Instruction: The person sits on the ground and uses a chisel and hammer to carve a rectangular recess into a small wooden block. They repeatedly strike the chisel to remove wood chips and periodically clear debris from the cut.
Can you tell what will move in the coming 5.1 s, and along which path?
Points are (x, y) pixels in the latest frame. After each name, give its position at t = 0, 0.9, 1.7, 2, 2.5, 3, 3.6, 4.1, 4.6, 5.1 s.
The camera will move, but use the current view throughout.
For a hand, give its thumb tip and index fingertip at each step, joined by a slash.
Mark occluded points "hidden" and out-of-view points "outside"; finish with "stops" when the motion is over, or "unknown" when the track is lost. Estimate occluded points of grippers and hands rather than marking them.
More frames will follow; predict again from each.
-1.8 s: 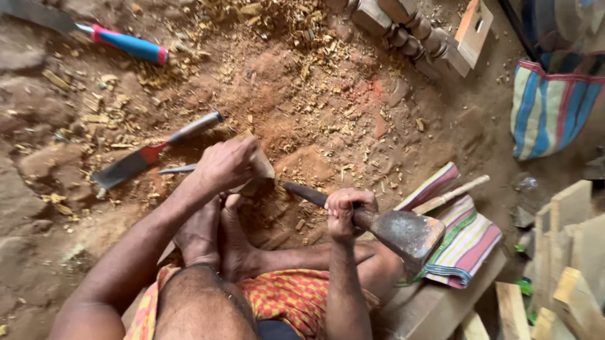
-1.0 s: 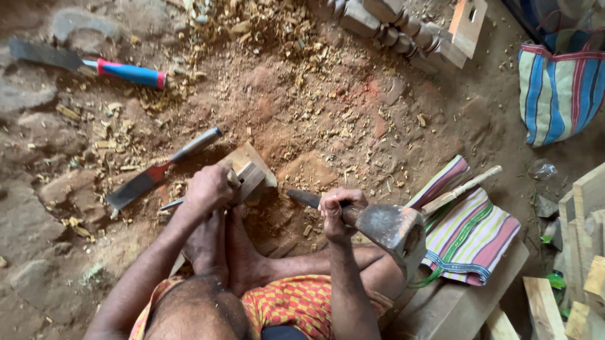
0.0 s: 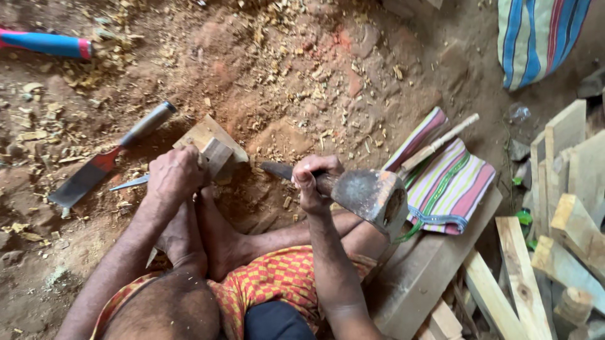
iron adze hammer with dark wooden handle: (342, 188) (343, 193) (341, 195) (340, 196) (339, 196) (340, 198) (341, 199) (336, 203) stops
right hand: (302, 175)/(312, 168) (305, 183)/(312, 174) (302, 183)/(311, 175) (302, 184)/(311, 176) (300, 185)/(310, 177) (301, 187)/(310, 178) (302, 188)/(312, 179) (298, 192)/(307, 183) stops

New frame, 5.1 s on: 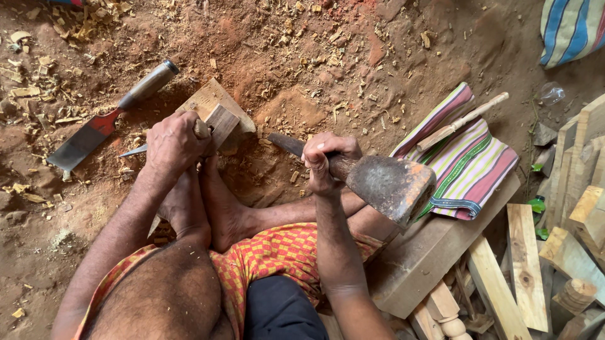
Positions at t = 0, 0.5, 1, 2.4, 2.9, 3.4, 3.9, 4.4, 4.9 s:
iron adze hammer with dark wooden handle: (355, 173) (356, 175) (356, 174) (351, 173) (352, 174) (349, 173) (350, 170) (349, 164) (352, 160)

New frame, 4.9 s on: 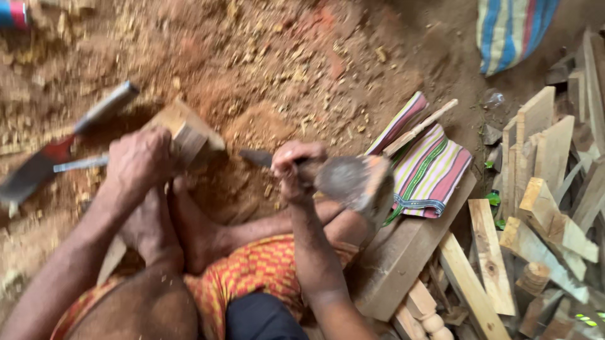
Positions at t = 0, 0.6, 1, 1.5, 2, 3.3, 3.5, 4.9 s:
iron adze hammer with dark wooden handle: (323, 174) (365, 180) (365, 177) (363, 180) (371, 173) (325, 134) (453, 149) (354, 167)
chisel with round wooden handle: (173, 148) (161, 120) (208, 101) (235, 97) (267, 110) (239, 142) (254, 114) hidden
left hand: (179, 161)/(159, 151) (204, 119)/(183, 120) (246, 108)/(224, 107) (270, 111)/(245, 112) (278, 116)/(267, 110) (255, 142)/(244, 144) (262, 129)/(248, 134) (252, 89)/(245, 110)
right hand: (284, 164)/(293, 155) (317, 162)/(327, 158) (317, 159)/(328, 154) (317, 162)/(328, 157) (320, 157)/(331, 149) (305, 172)/(316, 170) (384, 143)/(396, 136) (312, 154)/(321, 150)

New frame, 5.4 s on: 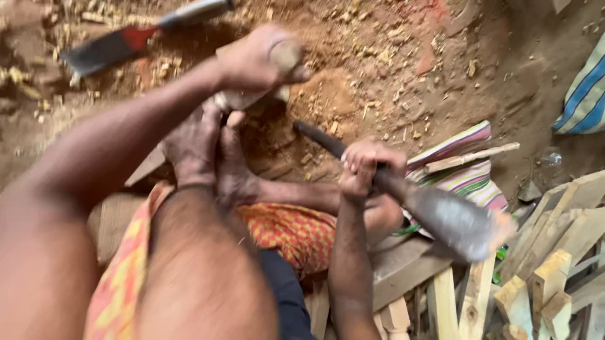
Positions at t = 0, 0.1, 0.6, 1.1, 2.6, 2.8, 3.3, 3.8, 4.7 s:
iron adze hammer with dark wooden handle: (411, 196) (410, 205) (410, 211) (410, 205) outside (342, 102) (507, 154) (451, 141) (417, 176)
chisel with round wooden handle: (285, 55) (310, 70) (319, 54) (330, 56) (326, 74) (304, 77) (318, 80) (324, 70) (333, 49)
left hand: (335, 81)/(306, 74) (327, 68)/(322, 66) (341, 77)/(318, 66) (348, 81)/(336, 67) (333, 88)/(323, 83) (326, 96)/(329, 74) (317, 98)/(311, 91) (322, 88)/(313, 88) (325, 60)/(323, 66)
right hand: (367, 157)/(368, 161) (367, 168)/(376, 165) (371, 171)/(375, 168) (368, 166)/(375, 164) (571, 197)/outside (326, 138)/(346, 136) (363, 129)/(382, 120) (366, 146)/(389, 141) (370, 149)/(385, 149)

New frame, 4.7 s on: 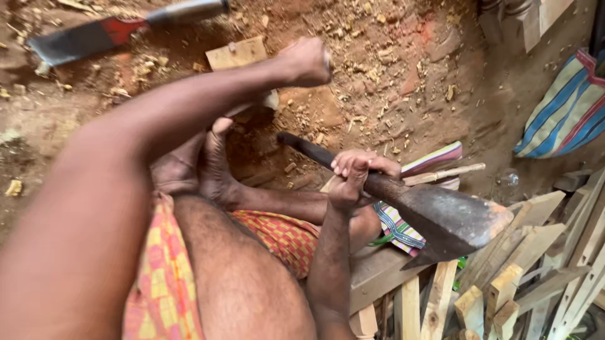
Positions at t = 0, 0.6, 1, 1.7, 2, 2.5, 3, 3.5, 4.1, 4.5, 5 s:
iron adze hammer with dark wooden handle: (402, 196) (400, 212) (400, 211) (405, 215) (479, 248) (385, 175) (334, 131) (329, 124) (407, 190) (394, 211) (401, 223)
chisel with round wooden handle: (327, 62) (326, 73) (331, 61) (330, 84) (324, 85) (302, 94) (302, 87) (302, 93) (276, 82) (255, 73) (325, 84)
left hand: (318, 72)/(316, 78) (348, 102)/(326, 86) (355, 90)/(328, 73) (347, 108)/(334, 87) (332, 104)/(321, 93) (311, 114)/(307, 104) (315, 98)/(322, 96) (292, 115)/(290, 111) (309, 66)/(307, 78) (292, 77)/(261, 79) (338, 107)/(330, 93)
right hand: (360, 167)/(373, 167) (363, 179)/(368, 174) (365, 176)/(370, 175) (366, 180)/(371, 177) (441, 201)/(453, 199) (338, 181)/(360, 173) (306, 155)/(319, 154) (296, 149)/(314, 148) (369, 152)/(382, 156) (360, 173)/(372, 175) (366, 186)/(373, 182)

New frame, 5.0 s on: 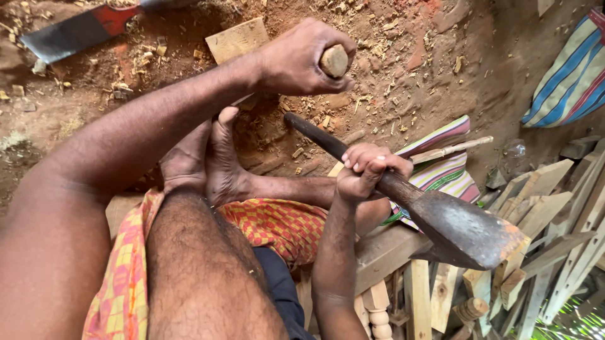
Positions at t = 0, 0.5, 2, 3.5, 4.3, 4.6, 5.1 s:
iron adze hammer with dark wooden handle: (416, 201) (419, 200) (528, 205) (398, 159) (379, 192) (381, 190) (422, 199)
chisel with round wooden handle: (333, 61) (337, 43) (333, 69) hidden (229, 49) (233, 47) (332, 46)
left hand: (347, 85)/(338, 71) (356, 56)/(331, 50) (326, 91)/(323, 87) (327, 36)/(309, 47) (233, 73)/(229, 35) (234, 48)/(227, 42) (349, 77)/(340, 57)
right hand: (380, 165)/(385, 161) (381, 162)/(386, 160) outside (371, 135)/(380, 135) (357, 163)/(360, 157) (360, 162)/(362, 156) (393, 165)/(394, 161)

